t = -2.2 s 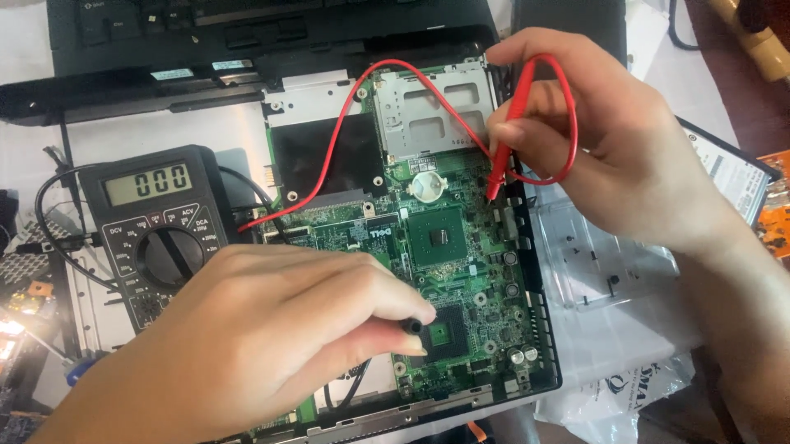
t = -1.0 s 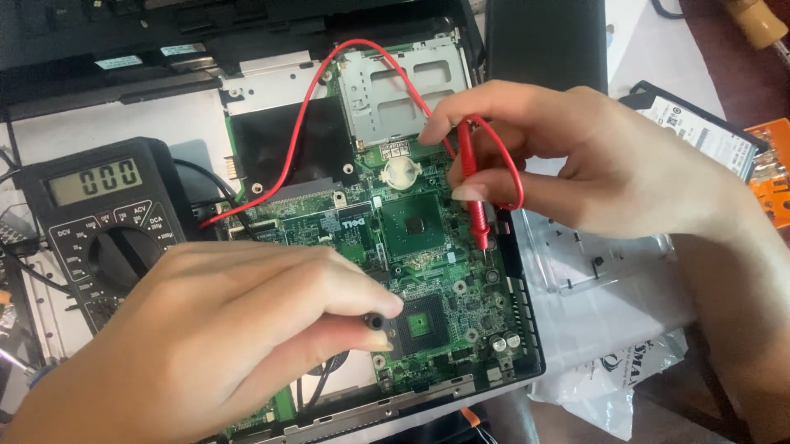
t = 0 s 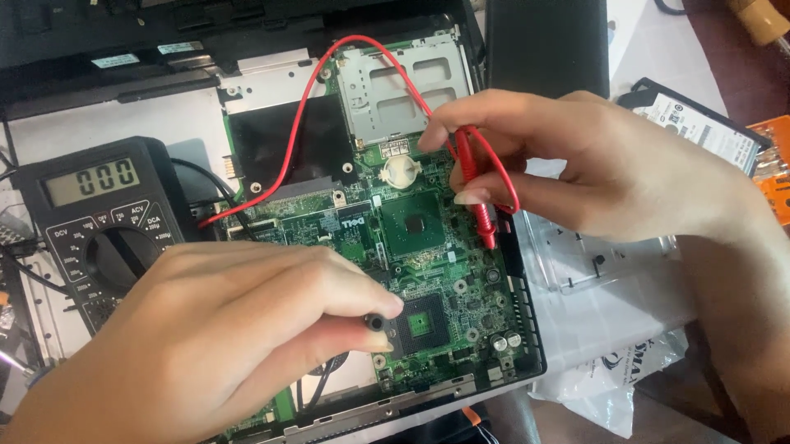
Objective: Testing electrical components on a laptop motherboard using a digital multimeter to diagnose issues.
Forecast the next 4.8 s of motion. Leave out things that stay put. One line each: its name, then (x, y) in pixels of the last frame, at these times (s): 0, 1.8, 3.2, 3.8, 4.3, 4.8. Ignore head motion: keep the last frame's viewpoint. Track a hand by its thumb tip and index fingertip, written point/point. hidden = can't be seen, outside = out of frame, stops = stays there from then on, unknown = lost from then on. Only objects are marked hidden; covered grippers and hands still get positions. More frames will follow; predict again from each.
red multimeter probe: (474, 190) (475, 225) (465, 221) (466, 222) (467, 222) (469, 227)
right hand: (475, 194)/(420, 111) (478, 228)/(445, 206) (464, 216)/(468, 202) (465, 219)/(470, 204) (468, 216)/(470, 204) (468, 227)/(477, 212)

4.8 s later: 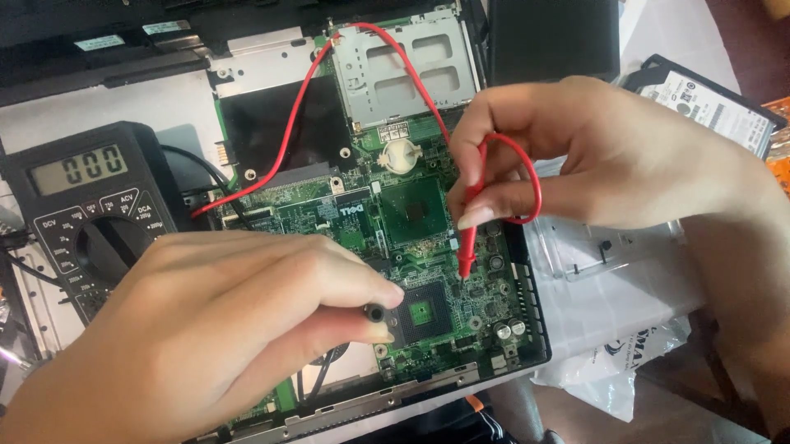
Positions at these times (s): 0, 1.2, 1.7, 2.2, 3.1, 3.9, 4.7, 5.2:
red multimeter probe: (472, 211) (464, 204) (464, 206) (460, 207) (460, 193) (457, 193) (461, 190) (457, 203)
right hand: (470, 210)/(479, 194) (463, 204)/(466, 188) (461, 207)/(467, 186) (461, 204)/(464, 187) (465, 187)/(458, 159) (466, 186)/(453, 154) (469, 187)/(462, 158) (466, 201)/(463, 176)

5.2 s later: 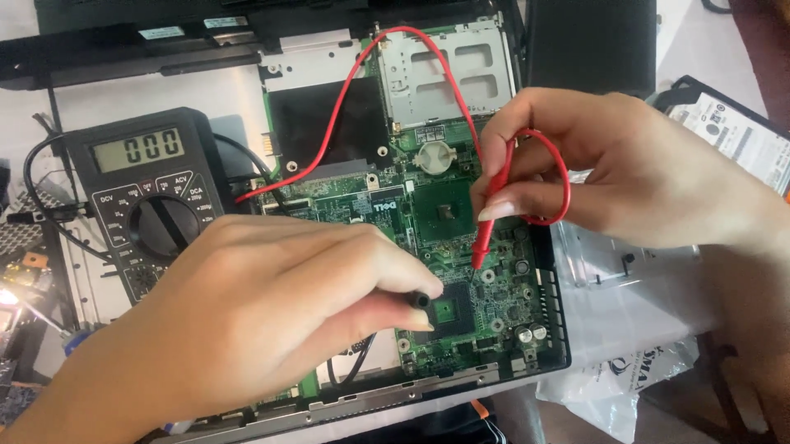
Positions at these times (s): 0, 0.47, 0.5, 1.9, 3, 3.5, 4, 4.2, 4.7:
red multimeter probe: (491, 206) (483, 203) (484, 203) (476, 215) (485, 206) (485, 207) (489, 205) (491, 204) (495, 201)
right hand: (500, 205)/(498, 180) (490, 200)/(505, 174) (490, 201)/(504, 175) (485, 216)/(502, 196) (493, 204)/(506, 183) (493, 204)/(507, 184) (497, 200)/(506, 182) (499, 200)/(508, 181) (508, 196)/(512, 177)

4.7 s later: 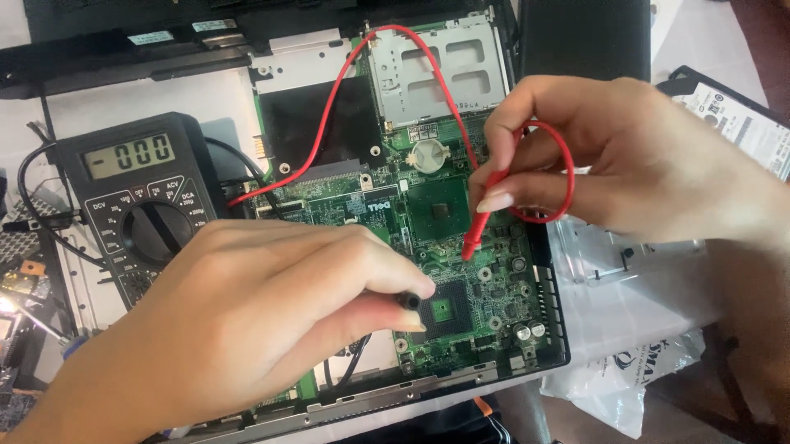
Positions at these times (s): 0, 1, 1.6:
red multimeter probe: (489, 197) (504, 206) (505, 214)
right hand: (502, 192)/(505, 173) (511, 204)/(505, 191) (513, 209)/(512, 198)

